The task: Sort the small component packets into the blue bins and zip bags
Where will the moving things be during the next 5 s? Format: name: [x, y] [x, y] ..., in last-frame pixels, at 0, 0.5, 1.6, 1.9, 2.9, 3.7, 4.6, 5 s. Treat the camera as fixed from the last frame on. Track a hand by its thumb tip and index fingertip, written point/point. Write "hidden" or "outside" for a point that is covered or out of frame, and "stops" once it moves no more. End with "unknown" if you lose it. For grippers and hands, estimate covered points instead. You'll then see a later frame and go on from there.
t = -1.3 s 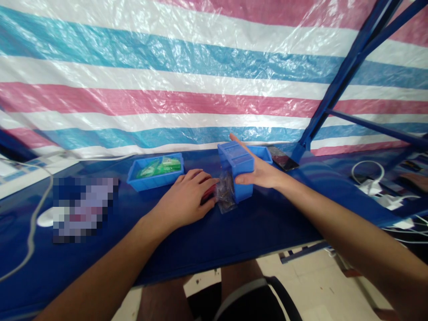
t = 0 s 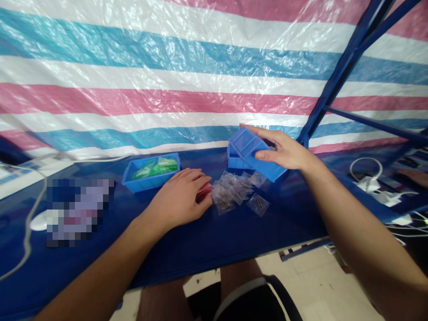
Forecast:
blue plastic bin: [256, 153] [265, 140] [201, 153] [200, 158] stops
blue plastic bin: [152, 173] [152, 173] [152, 173] [152, 173] hidden [196, 151] [241, 156] [234, 161]
pile of green packets: [155, 167] [155, 167] [155, 167] [155, 167] hidden [196, 146] [225, 177] [234, 182]
left hand: [210, 195]/[212, 180] [211, 187]/[213, 182] [191, 162]/[193, 159] [192, 165]/[196, 164] unknown
right hand: [252, 160]/[240, 126] [281, 122]/[252, 117] [232, 162]/[229, 150] [237, 163]/[228, 150] [232, 164]/[223, 158] [214, 182]/[220, 131] [242, 145]/[237, 134] [232, 168]/[228, 133]

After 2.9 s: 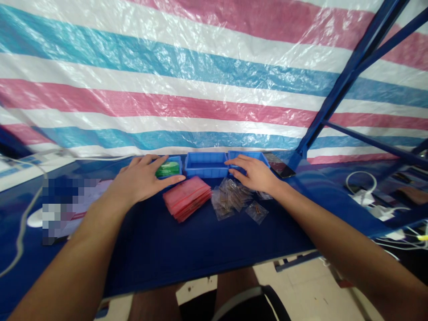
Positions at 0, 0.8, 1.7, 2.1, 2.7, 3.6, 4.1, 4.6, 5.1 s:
blue plastic bin: hidden [202, 156] [245, 164] [239, 169] [266, 152] [175, 134] [161, 167] [155, 167] [150, 171]
pile of green packets: hidden [203, 152] [228, 184] [236, 189] stops
right hand: [234, 170]/[225, 164] [218, 188]/[225, 138] [246, 153]/[241, 142] [235, 175]/[233, 140] [274, 136]/[259, 133] [235, 165]/[230, 148] [229, 177]/[224, 164] stops

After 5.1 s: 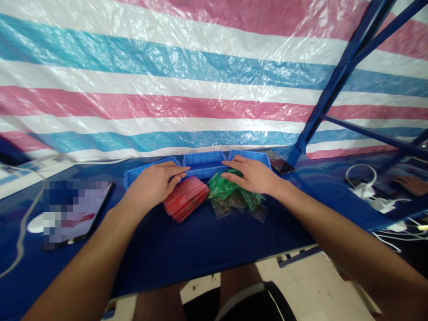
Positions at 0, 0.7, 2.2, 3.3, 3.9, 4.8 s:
pile of clear component packets: [233, 205] [233, 205] [233, 205] [224, 211] [228, 211] [228, 211]
pile of green packets: [232, 187] [232, 187] [232, 187] [222, 192] [226, 193] [226, 193]
left hand: [185, 174]/[191, 170] [185, 166]/[183, 164] [197, 180]/[200, 175] [203, 192]/[201, 187] [201, 187]/[201, 184] [195, 171]/[198, 171]
right hand: [224, 177]/[221, 164] [279, 170]/[283, 177] [260, 185]/[251, 180] [222, 219]/[216, 181] [214, 173]/[211, 167] [213, 183]/[208, 168]

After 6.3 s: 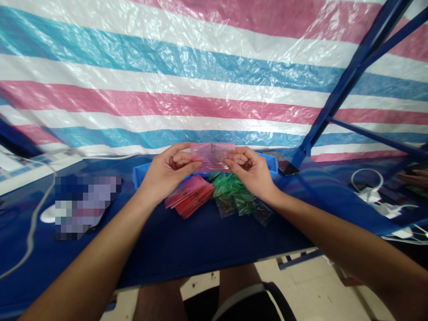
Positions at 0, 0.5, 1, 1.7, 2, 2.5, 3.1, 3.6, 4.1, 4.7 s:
pink zip bag: [213, 157] [208, 165] [212, 152] [172, 159] [167, 164] [155, 175] stops
small green packet: hidden hidden hidden hidden hidden [226, 188] [218, 172] [218, 176] [215, 168] [216, 170]
left hand: [204, 166]/[196, 147] [204, 161]/[197, 146] [204, 162]/[197, 155] [159, 156]/[161, 148] unknown
right hand: [226, 164]/[229, 158] [219, 175]/[220, 155] [226, 161]/[227, 159] [227, 160]/[227, 159] [226, 162]/[226, 161] [218, 205]/[216, 188] [222, 170]/[220, 172] [220, 172]/[220, 168] [220, 173]/[223, 172] [223, 168]/[221, 163]

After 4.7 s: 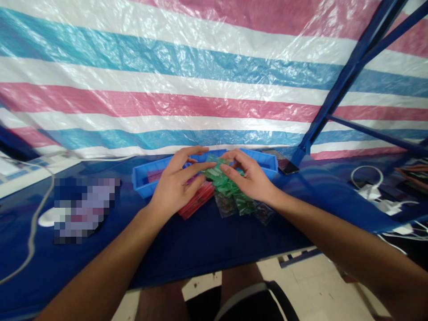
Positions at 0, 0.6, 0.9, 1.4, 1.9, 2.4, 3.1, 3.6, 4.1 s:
small green packet: [215, 170] [211, 166] [218, 145] hidden hidden hidden hidden hidden hidden
small green packet: hidden hidden hidden [214, 171] [213, 167] [217, 168] [214, 167] [218, 167] [197, 152]
left hand: [205, 173]/[216, 166] [208, 168]/[202, 148] [200, 163]/[197, 141] [210, 178]/[213, 176] [209, 169]/[212, 165] [213, 179]/[220, 160] [209, 172]/[212, 162] [213, 179]/[219, 168] [192, 162]/[192, 158]
right hand: [223, 168]/[220, 163] [226, 176]/[210, 160] [227, 168]/[219, 149] [223, 173]/[216, 167] [221, 172]/[219, 158] [223, 169]/[228, 153] [219, 178]/[223, 177] [222, 168]/[229, 178] [225, 168]/[219, 166]

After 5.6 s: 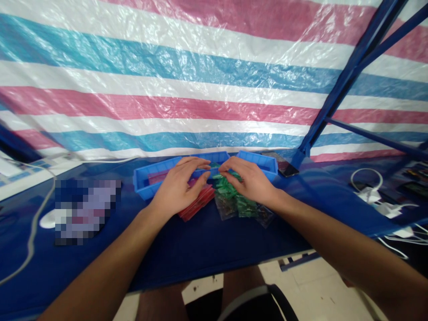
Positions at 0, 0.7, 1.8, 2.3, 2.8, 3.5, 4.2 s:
small green packet: [216, 170] [222, 170] [212, 162] [214, 157] [222, 161] stops
left hand: [210, 175]/[213, 166] [219, 186]/[216, 156] [208, 171]/[208, 164] [205, 167]/[192, 139] [204, 168]/[193, 141] [205, 168]/[199, 147] [205, 170]/[202, 150]
right hand: [224, 175]/[219, 176] [219, 176]/[224, 158] [230, 157]/[226, 167] [226, 164]/[222, 162] [224, 170]/[223, 158] [224, 173]/[224, 164] [224, 183]/[224, 192]

